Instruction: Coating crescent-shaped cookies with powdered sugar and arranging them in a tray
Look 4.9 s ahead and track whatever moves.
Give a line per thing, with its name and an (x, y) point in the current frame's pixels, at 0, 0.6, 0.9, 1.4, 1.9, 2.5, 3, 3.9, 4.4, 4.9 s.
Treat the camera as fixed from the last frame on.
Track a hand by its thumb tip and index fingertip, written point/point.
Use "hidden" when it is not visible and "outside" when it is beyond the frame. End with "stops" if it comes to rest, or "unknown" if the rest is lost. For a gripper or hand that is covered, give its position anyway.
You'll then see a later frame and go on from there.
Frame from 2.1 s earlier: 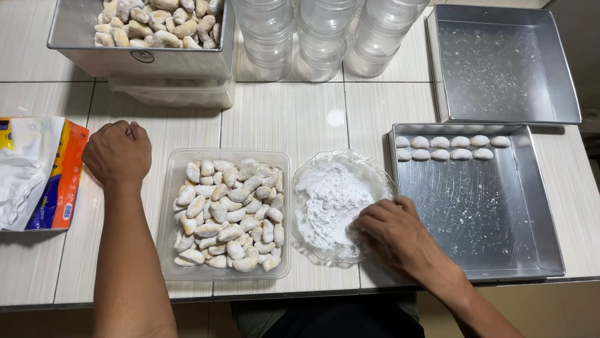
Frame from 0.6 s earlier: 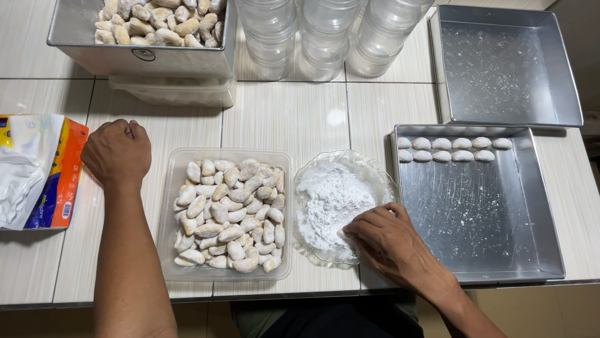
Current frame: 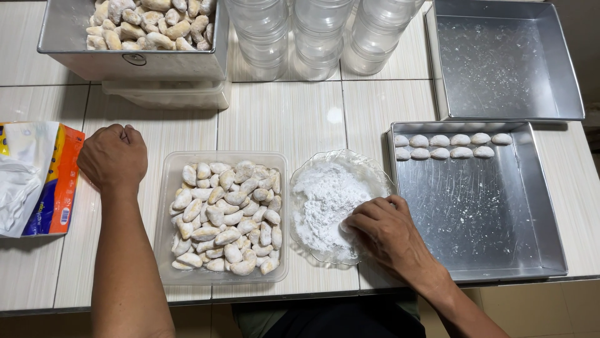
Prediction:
right hand: (348, 229)/(350, 228) (350, 232)/(350, 229) (350, 236)/(354, 234) (362, 233)/(349, 228) (349, 238)/(348, 234) (354, 231)/(351, 227) (350, 232)/(349, 230) (355, 230)/(350, 221) (356, 229)/(351, 225) (357, 234)/(353, 228)

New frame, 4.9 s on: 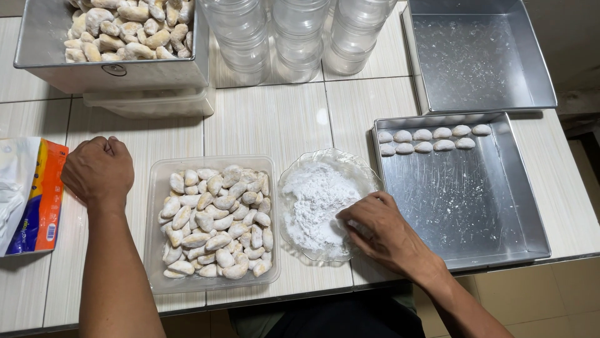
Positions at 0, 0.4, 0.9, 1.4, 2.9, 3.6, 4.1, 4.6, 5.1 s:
sugar-coated crescent cookie: (341, 223) (348, 221) (344, 221) (340, 227) (489, 137) (484, 141) stops
right hand: (346, 231)/(341, 225) (360, 224)/(355, 215) (363, 218)/(354, 220) (351, 227)/(337, 227) (491, 145)/(491, 135) (498, 148)/(484, 137) (395, 187)/(385, 187) (297, 228)/(284, 223) (263, 223)/(263, 218)

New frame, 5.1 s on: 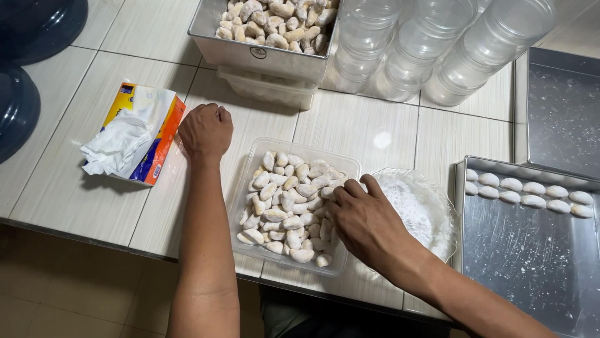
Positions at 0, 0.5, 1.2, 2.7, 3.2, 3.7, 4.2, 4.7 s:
sugar-coated crescent cookie: (329, 192) (339, 207) (394, 251) (400, 248) stops
right hand: (339, 220)/(339, 216) (354, 217)/(355, 210) (388, 257)/(394, 254) (404, 254)/(403, 248) (407, 254)/(405, 246) (408, 255)/(403, 248) (403, 254)/(398, 247) (411, 256)/(402, 244)

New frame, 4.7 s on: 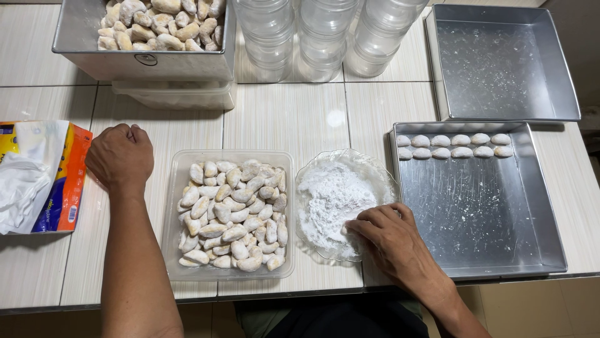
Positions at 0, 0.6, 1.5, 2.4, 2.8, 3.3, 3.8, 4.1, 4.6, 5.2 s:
sugar-coated crescent cookie: (346, 229) (352, 228) (353, 226) (358, 226) (357, 227) (355, 222) (352, 229) stops
right hand: (358, 235)/(347, 225) (367, 233)/(355, 227) (358, 234)/(356, 226) (364, 233)/(363, 224) (371, 226)/(360, 219) (362, 242)/(354, 231) (353, 238)/(352, 233) (352, 235)/(350, 229) (355, 235)/(352, 226) (355, 235)/(355, 226)

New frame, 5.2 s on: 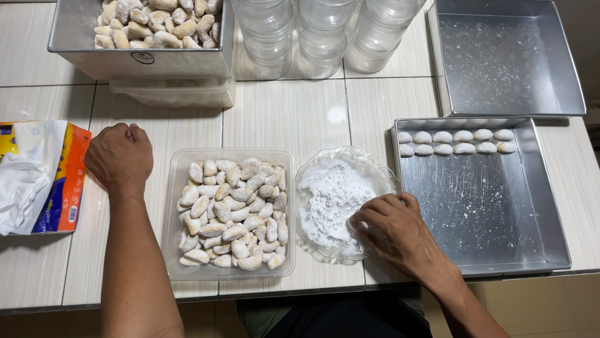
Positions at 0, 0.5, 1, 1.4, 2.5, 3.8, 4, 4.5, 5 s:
sugar-coated crescent cookie: (352, 225) (356, 225) (352, 223) (352, 225) (428, 156) (407, 164) stops
right hand: (356, 233)/(355, 224) (364, 224)/(362, 224) (357, 229)/(355, 221) (359, 225)/(358, 221) (427, 165)/(432, 152) (408, 171)/(409, 162) (409, 170)/(411, 162) (370, 214)/(367, 214) (287, 248)/(278, 237)

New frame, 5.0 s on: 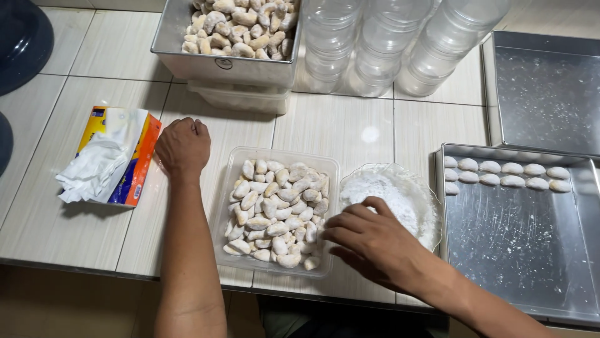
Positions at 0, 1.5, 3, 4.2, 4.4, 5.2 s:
sugar-coated crescent cookie: hidden (401, 242) (388, 241) stops
right hand: (330, 250)/(322, 239) (402, 254)/(401, 239) (389, 245)/(390, 237) (391, 247)/(389, 245) (393, 248)/(390, 243) (389, 244)/(392, 243)

